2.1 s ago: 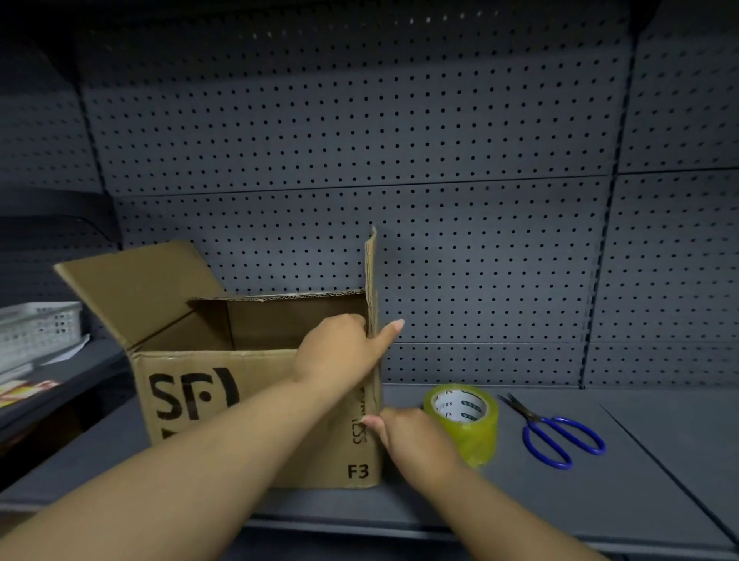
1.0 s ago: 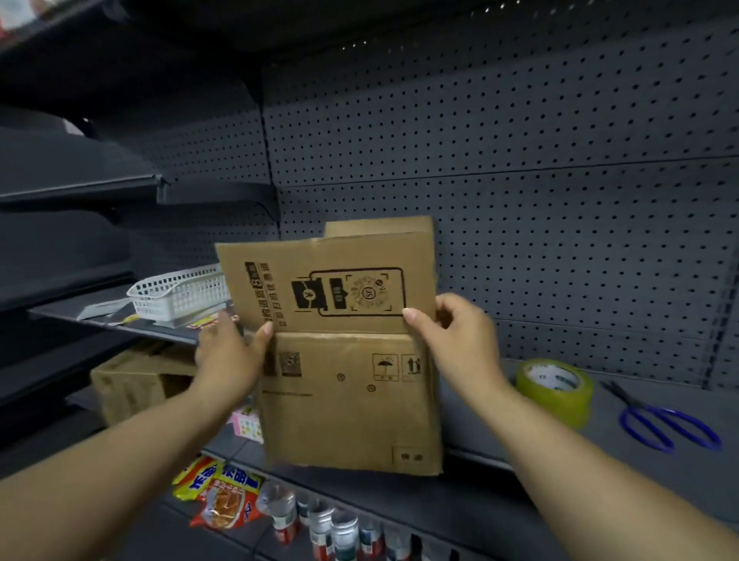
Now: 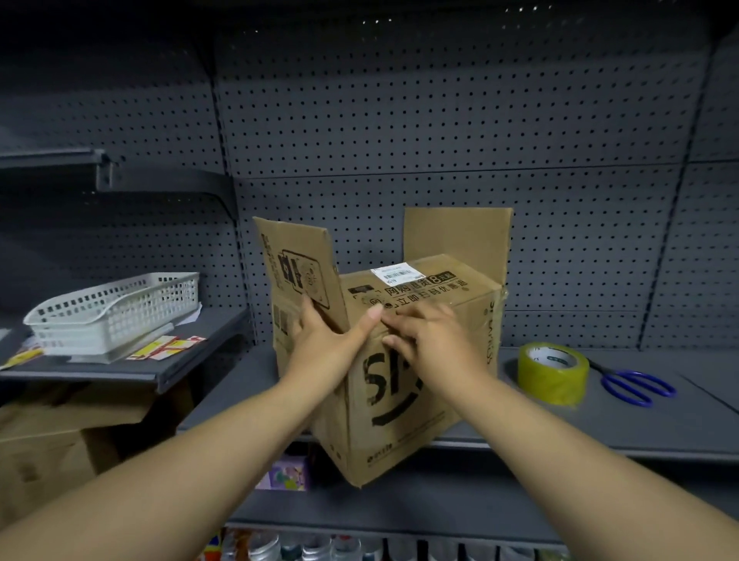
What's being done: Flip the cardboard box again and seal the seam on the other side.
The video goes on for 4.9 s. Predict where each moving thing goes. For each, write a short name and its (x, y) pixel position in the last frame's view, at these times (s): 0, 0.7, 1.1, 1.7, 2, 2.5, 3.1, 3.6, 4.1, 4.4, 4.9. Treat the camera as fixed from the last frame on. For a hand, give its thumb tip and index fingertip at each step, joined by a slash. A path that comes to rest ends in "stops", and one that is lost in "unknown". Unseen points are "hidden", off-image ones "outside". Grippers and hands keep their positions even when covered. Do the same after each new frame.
brown SF Express cardboard box: (393, 353) (405, 340) (409, 339) stops
yellowish roll of packing tape: (553, 372) (553, 372) (553, 372) (553, 372) (553, 372) (553, 372) (553, 372) (553, 372) (553, 372) (562, 371) (638, 316)
left hand: (378, 306)/(316, 285) (301, 276)/(309, 290) (314, 278)/(329, 294) (308, 288)/(321, 291) (312, 323)/(314, 311) (313, 300)/(326, 312) (316, 344)/(313, 319) (338, 292)/(306, 272) (477, 287)/(451, 281) (538, 301)/(513, 293) (620, 309)/(597, 283)
right hand: (382, 334)/(378, 307) (375, 320)/(371, 291) (373, 319)/(369, 290) (373, 314)/(370, 285) (373, 314)/(369, 286) (373, 312)/(368, 285) (371, 313)/(367, 287) (459, 301)/(454, 291) (582, 384)/(561, 359) (573, 368)/(562, 357) (635, 290)/(639, 304)

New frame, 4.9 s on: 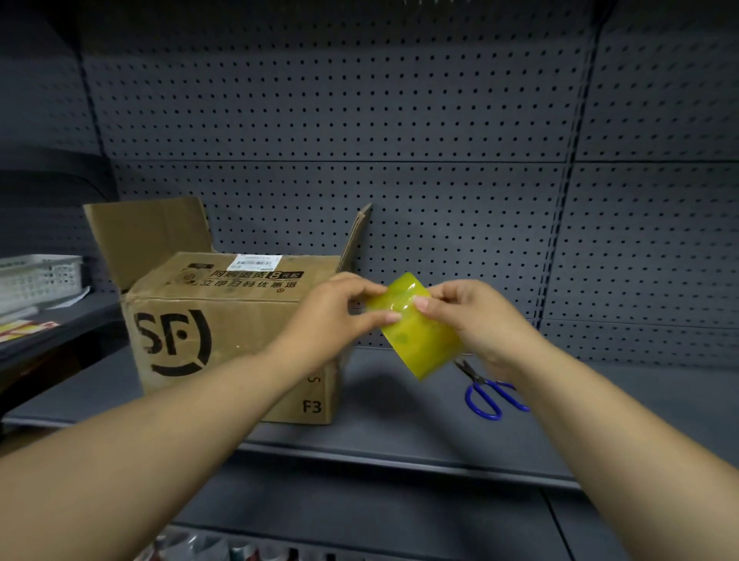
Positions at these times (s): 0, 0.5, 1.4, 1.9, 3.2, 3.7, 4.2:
yellowish roll of packing tape: (416, 326) (287, 249) (92, 290) (113, 290) (13, 309) (59, 310) (92, 325)
left hand: (396, 318)/(389, 288) (251, 231)/(236, 224) (51, 215)/(37, 233) (90, 228)/(71, 246) outside (17, 216)/(38, 242) (80, 261)/(61, 271)
right hand: (409, 299)/(409, 313) (272, 212)/(272, 222) (33, 256)/(53, 257) (32, 267)/(96, 244) outside/(21, 295) outside/(50, 272) (21, 340)/(80, 282)

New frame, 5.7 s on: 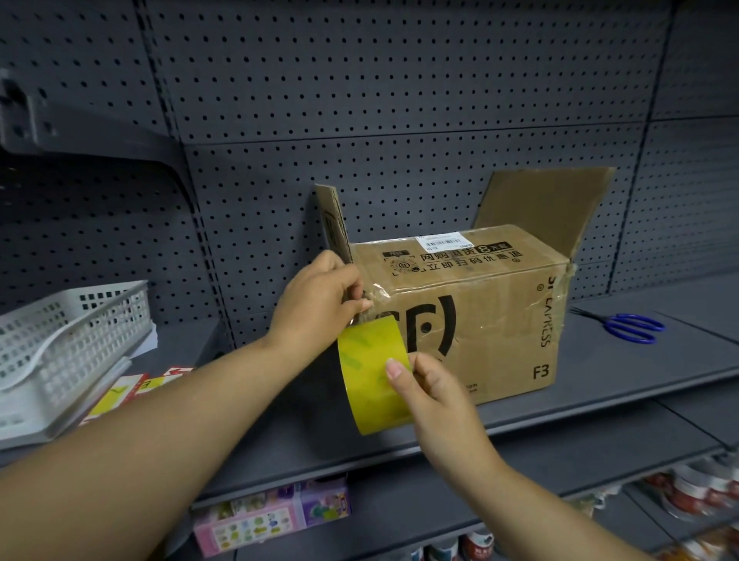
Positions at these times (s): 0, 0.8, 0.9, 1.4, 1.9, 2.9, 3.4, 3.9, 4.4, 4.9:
yellowish roll of packing tape: (375, 376) (385, 370) (384, 370) (358, 384) (347, 376) (385, 412) (381, 412) (389, 410) (386, 405) (388, 402)
left hand: (368, 303)/(357, 300) (339, 301)/(379, 295) (338, 299)/(383, 292) (348, 289)/(389, 300) (343, 288)/(376, 297) (374, 292)/(390, 307) (374, 323)/(394, 304) (382, 314)/(402, 305) (388, 295)/(426, 293) (381, 315)/(413, 311)
right hand: (390, 364)/(379, 380) (394, 343)/(387, 370) (400, 339)/(392, 371) (377, 362)/(369, 385) (363, 356)/(363, 371) (404, 360)/(393, 386) (400, 344)/(399, 378) (406, 340)/(399, 359) (407, 336)/(397, 366) (407, 332)/(401, 363)

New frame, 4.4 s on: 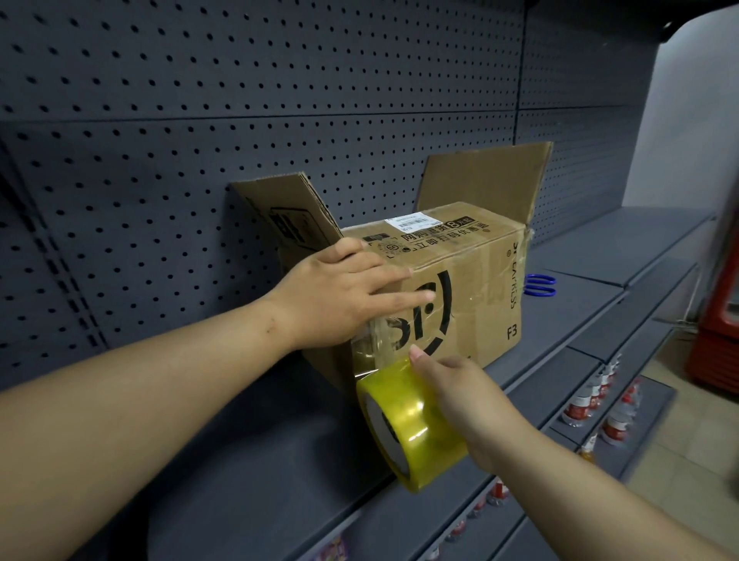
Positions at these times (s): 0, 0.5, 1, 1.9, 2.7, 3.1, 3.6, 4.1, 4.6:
yellowish roll of packing tape: (410, 425) (411, 420) (412, 414) (413, 429) (417, 442) (409, 427) (411, 424) (413, 421) (418, 418)
left hand: (371, 297)/(414, 286) (357, 322)/(393, 310) (360, 317)/(391, 314) (377, 345)/(396, 311) (379, 338)/(400, 308) (376, 333)/(411, 320) (382, 358)/(408, 337) (378, 347)/(404, 319) (377, 303)/(409, 306)
right hand: (410, 339)/(408, 376) (410, 334)/(411, 371) (407, 364)/(395, 378) (391, 360)/(394, 378) (420, 423)/(403, 429) (402, 382)/(389, 400) (411, 378)/(398, 397) (409, 377)/(399, 395) (414, 373)/(401, 393)

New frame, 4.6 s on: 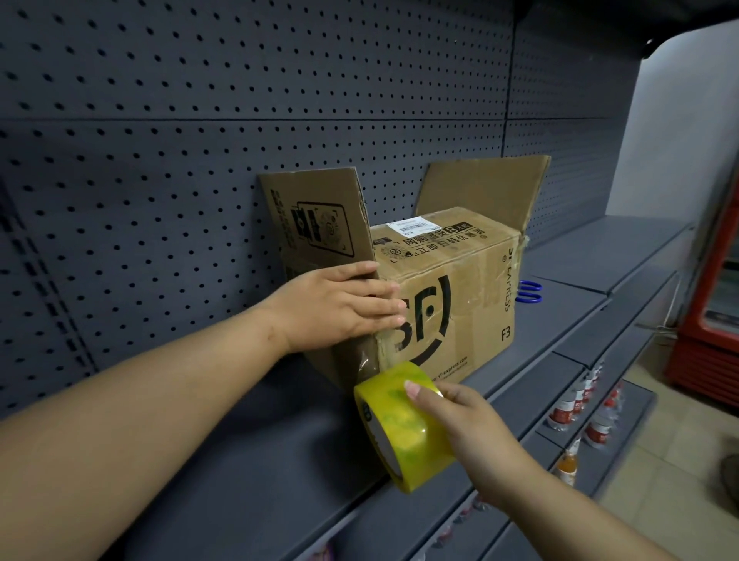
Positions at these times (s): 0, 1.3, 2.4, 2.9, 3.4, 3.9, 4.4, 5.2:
yellowish roll of packing tape: (405, 426) (454, 429) (464, 411) (466, 413) (452, 425) (445, 435) (444, 444) (442, 452)
blue-handled scissors: (528, 291) (528, 291) (517, 290) (502, 319) (550, 264) (525, 353) (494, 353) (476, 367)
left hand: (366, 309)/(397, 313) (429, 382)/(382, 376) (424, 359)/(379, 366) (428, 364)/(381, 371) (411, 365)/(387, 389) (403, 390)/(408, 389) (402, 391)/(405, 391) (399, 398)/(412, 398)
right hand: (401, 381)/(388, 400) (510, 287)/(520, 316) (514, 301)/(515, 302) (503, 323)/(505, 316) (540, 257)/(549, 277) (507, 372)/(511, 372) (466, 371)/(487, 376) (436, 383)/(474, 388)

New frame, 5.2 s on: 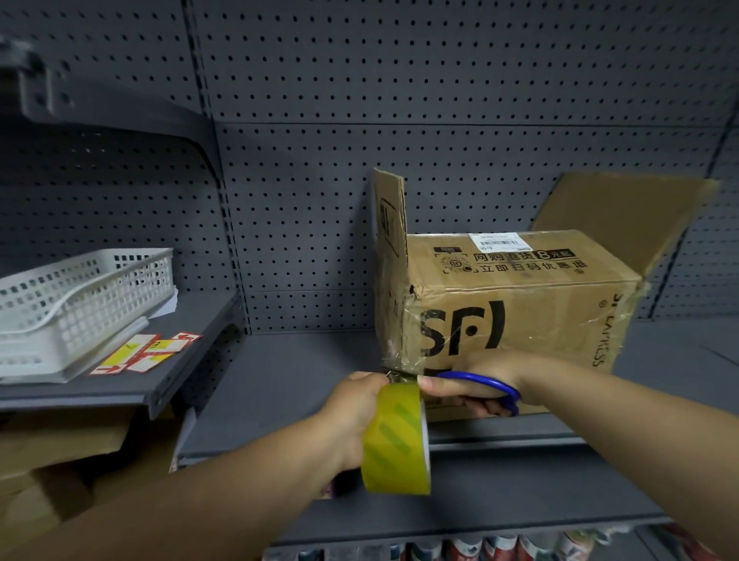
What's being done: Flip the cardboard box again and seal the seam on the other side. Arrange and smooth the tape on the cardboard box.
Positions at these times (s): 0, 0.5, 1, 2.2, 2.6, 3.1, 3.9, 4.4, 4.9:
yellowish roll of packing tape: (396, 438) (418, 491) (628, 455) (684, 339) (661, 325) (640, 329) (627, 368) stops
blue-handled scissors: (456, 383) (452, 397) (727, 395) outside outside outside hidden hidden hidden
left hand: (393, 382)/(398, 386) (437, 413)/(437, 415) (629, 383)/(628, 394) (689, 339)/(672, 308) (674, 333)/(645, 286) (660, 337)/(651, 314) (622, 351)/(635, 358) (403, 340)/(376, 318) (406, 355)/(388, 331)
right hand: (412, 379)/(463, 407) (412, 402)/(459, 417) (684, 412)/(729, 420) (676, 317)/(673, 315) (684, 324)/(701, 332) (680, 331)/(698, 337) (662, 258)/(655, 260) (409, 311)/(375, 313) (413, 306)/(408, 315)

